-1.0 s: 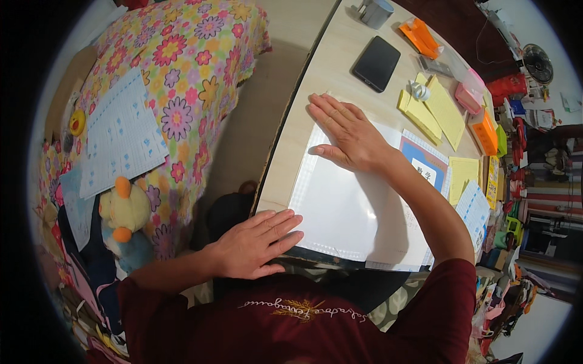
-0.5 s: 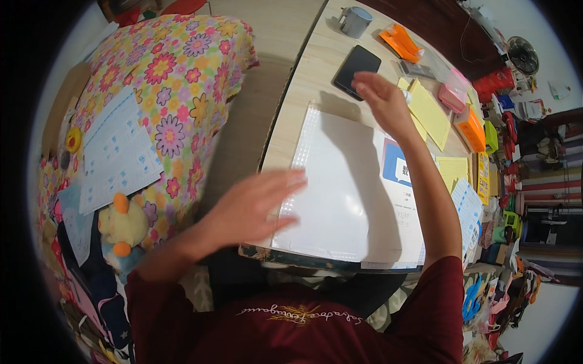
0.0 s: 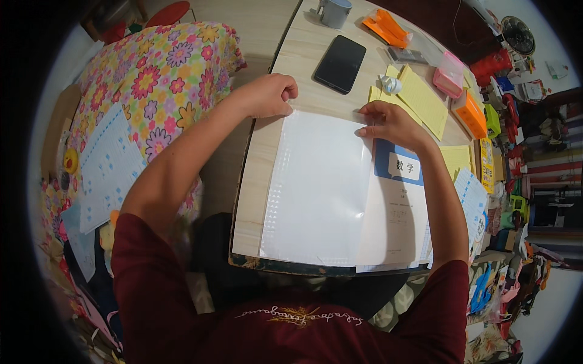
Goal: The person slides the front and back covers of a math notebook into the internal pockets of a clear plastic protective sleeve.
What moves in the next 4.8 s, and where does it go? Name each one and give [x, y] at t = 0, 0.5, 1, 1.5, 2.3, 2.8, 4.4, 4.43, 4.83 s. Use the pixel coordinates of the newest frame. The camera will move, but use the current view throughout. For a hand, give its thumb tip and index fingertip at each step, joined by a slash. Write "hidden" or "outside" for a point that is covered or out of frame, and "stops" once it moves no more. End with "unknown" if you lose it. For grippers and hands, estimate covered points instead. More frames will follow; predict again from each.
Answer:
left hand: [286, 111]/[287, 98] [283, 112]/[286, 97] [280, 110]/[289, 97] [281, 112]/[284, 101] [280, 123]/[281, 121] [272, 128]/[287, 121] [270, 147]/[285, 122] [269, 147]/[284, 123] [304, 153]/[317, 117]
right hand: [359, 134]/[361, 116] [363, 137]/[365, 120] [363, 137]/[364, 125] [367, 133]/[367, 122] [374, 138]/[370, 133] [376, 143]/[365, 133] [314, 170]/[336, 128] [320, 170]/[342, 130] [316, 165]/[343, 126]

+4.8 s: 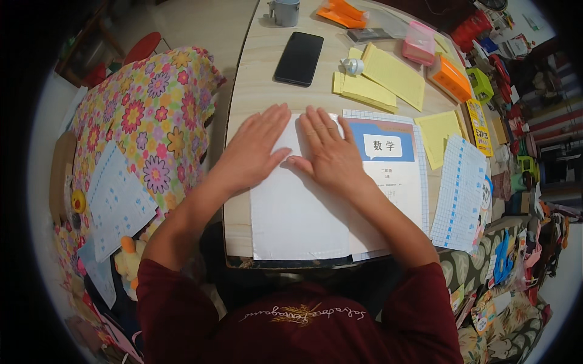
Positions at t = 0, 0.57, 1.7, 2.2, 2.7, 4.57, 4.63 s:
math notebook with clear plastic cover: [344, 187] [344, 193] [339, 190] [381, 186] [378, 182] [341, 192] [343, 189]
left hand: [278, 151]/[283, 115] [266, 209]/[274, 172] [325, 258]/[320, 243] [362, 237]/[365, 199] [381, 225]/[385, 181] [373, 128]/[372, 96] [383, 146]/[392, 104]
right hand: [291, 160]/[312, 117] [407, 212]/[420, 192] [411, 220]/[412, 219] [428, 216]/[416, 215] [411, 222]/[414, 214] [378, 214]/[360, 208] [385, 210]/[364, 204]

